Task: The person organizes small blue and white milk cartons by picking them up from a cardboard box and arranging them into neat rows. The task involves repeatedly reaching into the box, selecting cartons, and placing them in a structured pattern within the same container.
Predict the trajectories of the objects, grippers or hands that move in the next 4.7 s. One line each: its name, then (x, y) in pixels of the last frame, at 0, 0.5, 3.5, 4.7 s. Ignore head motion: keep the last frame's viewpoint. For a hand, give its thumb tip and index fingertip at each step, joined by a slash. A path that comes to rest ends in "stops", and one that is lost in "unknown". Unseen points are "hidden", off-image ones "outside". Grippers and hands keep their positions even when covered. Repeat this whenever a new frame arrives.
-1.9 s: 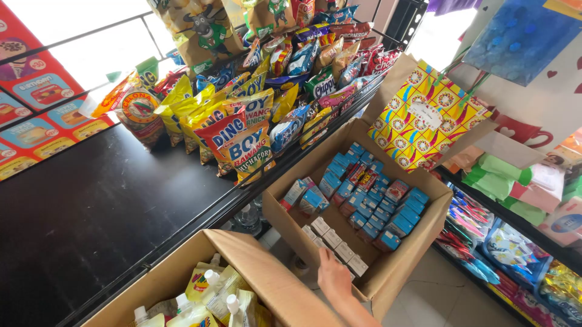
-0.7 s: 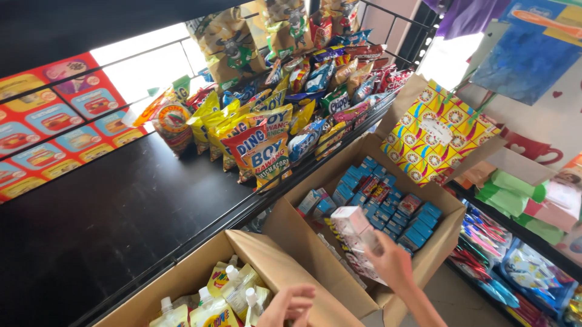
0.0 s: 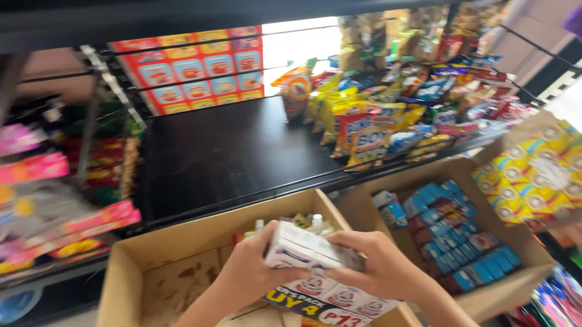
white milk carton four-pack: (320, 277) (182, 265) (196, 246) (196, 246)
white milk carton four-pack: hidden hidden (458, 240) (258, 284)
left hand: (304, 275)/(289, 233) (157, 256)/(145, 252) (230, 285)/(228, 264) (199, 295)/(195, 283)
right hand: (331, 272)/(328, 241) (181, 263)/(171, 240) (461, 240)/(477, 229) (240, 288)/(244, 267)

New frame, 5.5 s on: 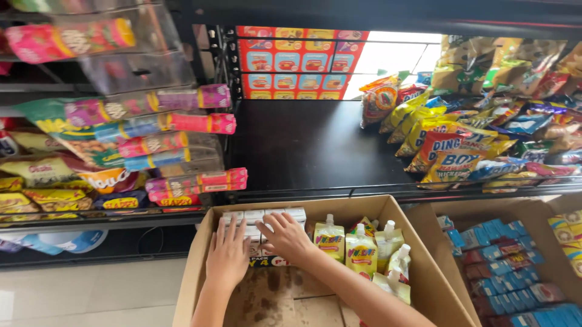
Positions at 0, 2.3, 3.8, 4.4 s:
white milk carton four-pack: (259, 242) hidden (278, 225) (278, 225)
blue and red milk carton: hidden (475, 235) (282, 267) (211, 249)
left hand: (247, 239)/(241, 218) (286, 245)/(292, 236) (284, 267)/(276, 243) (196, 255)/(203, 231)
right hand: (262, 251)/(258, 223) (504, 230)/(503, 220) (315, 259)/(311, 238) (437, 230)/(430, 226)

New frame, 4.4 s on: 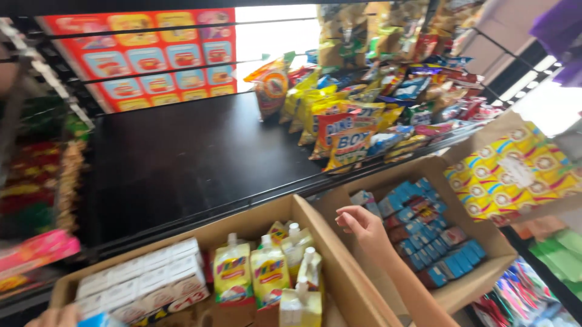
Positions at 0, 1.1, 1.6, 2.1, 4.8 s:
blue and red milk carton: (369, 207) (363, 212) (377, 200) (316, 266) hidden
blue and purple milk carton: (360, 198) (360, 198) (360, 198) (360, 198) (365, 215)
right hand: (345, 216)/(338, 213) (370, 211)/(368, 200) (381, 200)/(396, 193) (330, 222)/(321, 218) (368, 234)/(370, 223)

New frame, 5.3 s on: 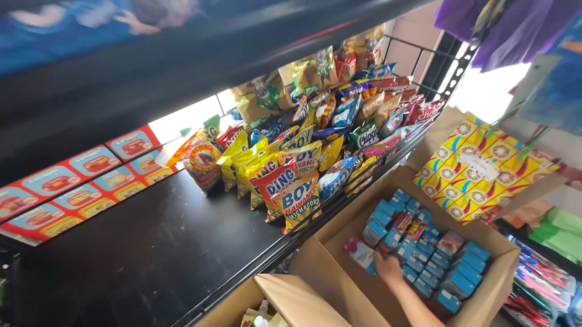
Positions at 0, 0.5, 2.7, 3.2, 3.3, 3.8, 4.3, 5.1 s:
blue and purple milk carton: (363, 254) outside hidden hidden hidden outside stops
blue and red milk carton: (374, 233) (374, 233) (371, 222) (359, 238) (361, 241) (387, 272) outside outside
blue and red milk carton: (381, 219) (381, 219) (379, 206) (364, 227) (367, 228) (362, 230) outside outside
right hand: (374, 253)/(376, 258) outside/(294, 320) (365, 226)/(379, 202) (358, 239)/(371, 213) (364, 237)/(379, 213) (403, 296)/(397, 216) outside outside

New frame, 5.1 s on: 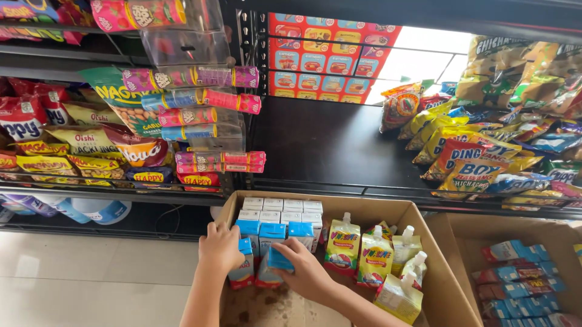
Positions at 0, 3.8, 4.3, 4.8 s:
Dutch Mill saver pack of cartons: (518, 272) (514, 263) (500, 279) (487, 290)
right hand: (274, 274)/(271, 247) (492, 272)/(518, 282) (475, 285)/(495, 295) (454, 298)/(472, 308)

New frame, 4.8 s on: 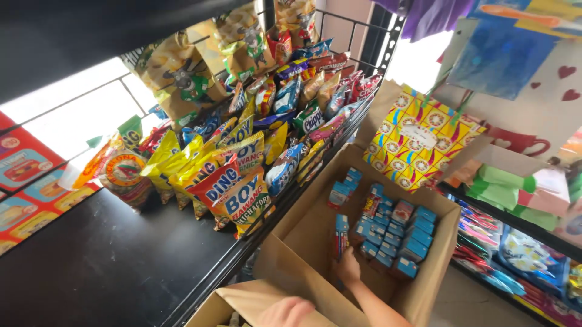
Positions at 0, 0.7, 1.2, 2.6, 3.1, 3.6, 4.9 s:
Dutch Mill saver pack of cartons: (341, 241) outside outside outside outside outside hidden
left hand: (314, 319)/(313, 303) outside/(301, 292) outside outside outside outside outside
right hand: (333, 259)/(348, 252) outside/(363, 305) outside outside outside outside (335, 232)/(339, 227)

